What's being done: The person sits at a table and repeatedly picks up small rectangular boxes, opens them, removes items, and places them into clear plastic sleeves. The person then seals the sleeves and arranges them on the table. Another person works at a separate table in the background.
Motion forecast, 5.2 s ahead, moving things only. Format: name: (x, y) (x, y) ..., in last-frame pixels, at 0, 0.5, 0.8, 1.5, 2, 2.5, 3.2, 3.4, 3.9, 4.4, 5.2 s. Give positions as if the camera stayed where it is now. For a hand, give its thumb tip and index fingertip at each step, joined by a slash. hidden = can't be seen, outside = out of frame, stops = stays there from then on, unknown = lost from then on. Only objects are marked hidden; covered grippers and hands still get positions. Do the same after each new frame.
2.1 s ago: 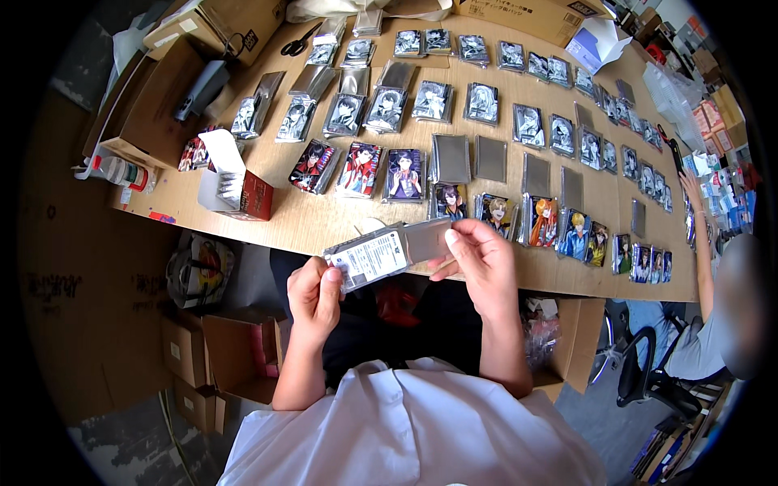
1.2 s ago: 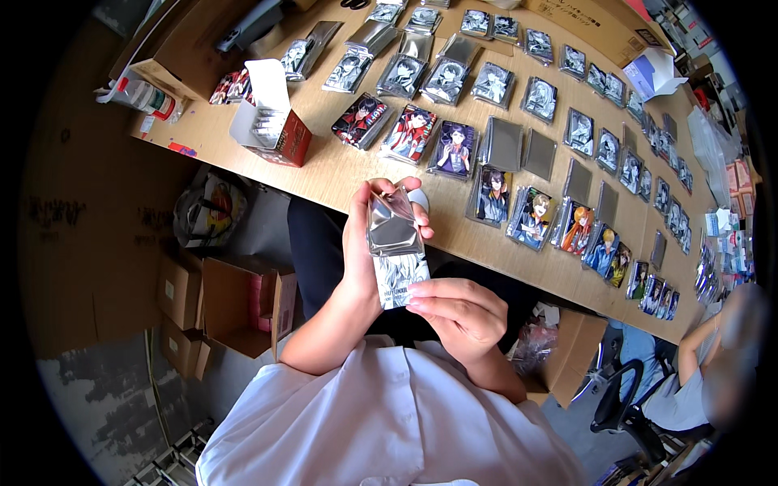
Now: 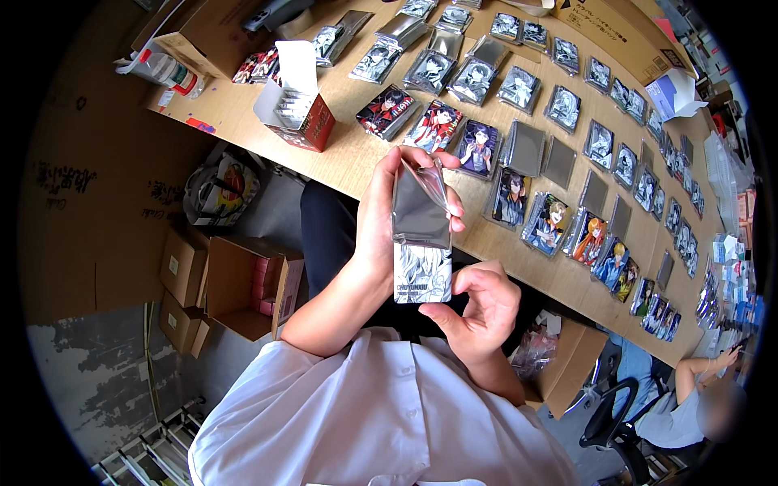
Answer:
silver foil packet: (421, 207) (424, 206) (425, 204) (425, 196) (419, 198) (421, 202) (407, 201) (418, 195) (456, 187) (486, 200) (470, 219)
black-and-white character card: (423, 272) (429, 270) (429, 268) (436, 259) (423, 261) (424, 261) (420, 259) (427, 254) (458, 246) (486, 258) hidden
left hand: (388, 150)/(425, 163) (392, 151)/(429, 164) (392, 152)/(436, 161) (387, 154)/(428, 143) (395, 158)/(429, 156) (394, 165)/(434, 157) (378, 177)/(400, 149) (392, 179)/(412, 151) (427, 173)/(478, 207) (489, 172)/(520, 179) (462, 177)/(491, 172)
right hand: (412, 308)/(470, 268) (431, 299)/(457, 264) (434, 300)/(449, 275) (444, 289)/(449, 281) (432, 292)/(435, 285) (431, 292)/(437, 284) (433, 285)/(436, 279) (437, 281)/(441, 276) (462, 278)/(466, 272) (486, 286)/(487, 283) (483, 260)/(490, 262)

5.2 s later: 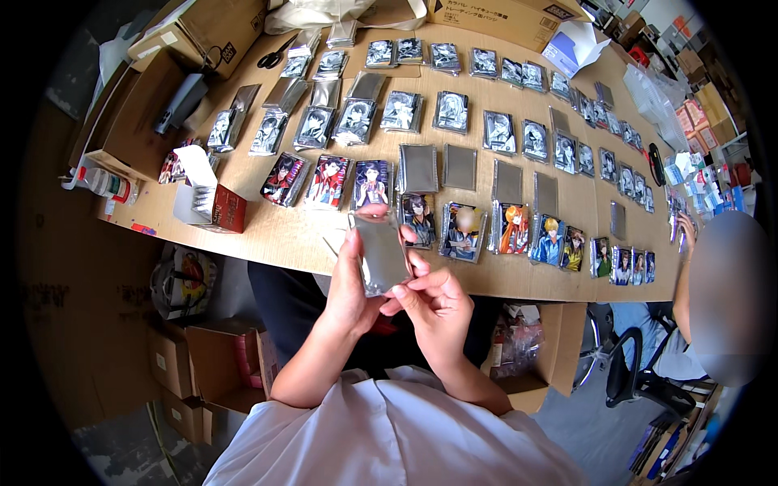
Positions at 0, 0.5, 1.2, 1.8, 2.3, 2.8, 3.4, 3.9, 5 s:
silver foil packet: (381, 254) (351, 262) (341, 273) (391, 212) (455, 83) (450, 90) stops
left hand: (347, 224)/(381, 206) (309, 243)/(344, 219) (297, 252)/(340, 231) (357, 209)/(401, 205) (314, 244)/(315, 235) (316, 250)/(317, 239) (210, 242)/(207, 231) (205, 208)/(200, 203) (152, 195)/(149, 187)
right hand: (397, 289)/(406, 289) (441, 158)/(440, 114) (458, 140)/(435, 94) (397, 179)/(396, 163) (458, 72)/(458, 63) (459, 78)/(463, 69) (409, 286)/(405, 276) (344, 275)/(356, 244) (342, 260)/(348, 246)

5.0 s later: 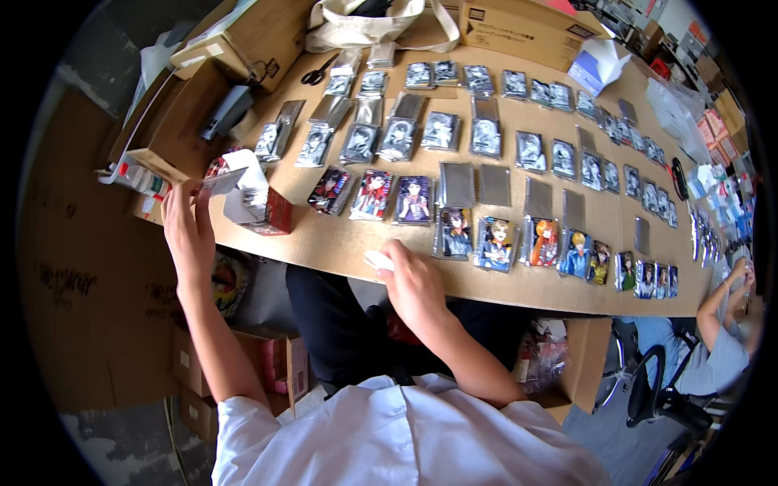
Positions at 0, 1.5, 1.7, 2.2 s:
white letter opener: (379, 260) (435, 288) (435, 288) (433, 274)
silver foil packet: (222, 182) (387, 265) (387, 269) (398, 275)
left hand: (204, 192)/(202, 184) (371, 267)/(363, 247) (371, 270)/(364, 248) (381, 279)/(382, 259)
right hand: (385, 268)/(392, 255) (438, 282)/(445, 296) (438, 280)/(446, 294) (436, 264)/(441, 281)

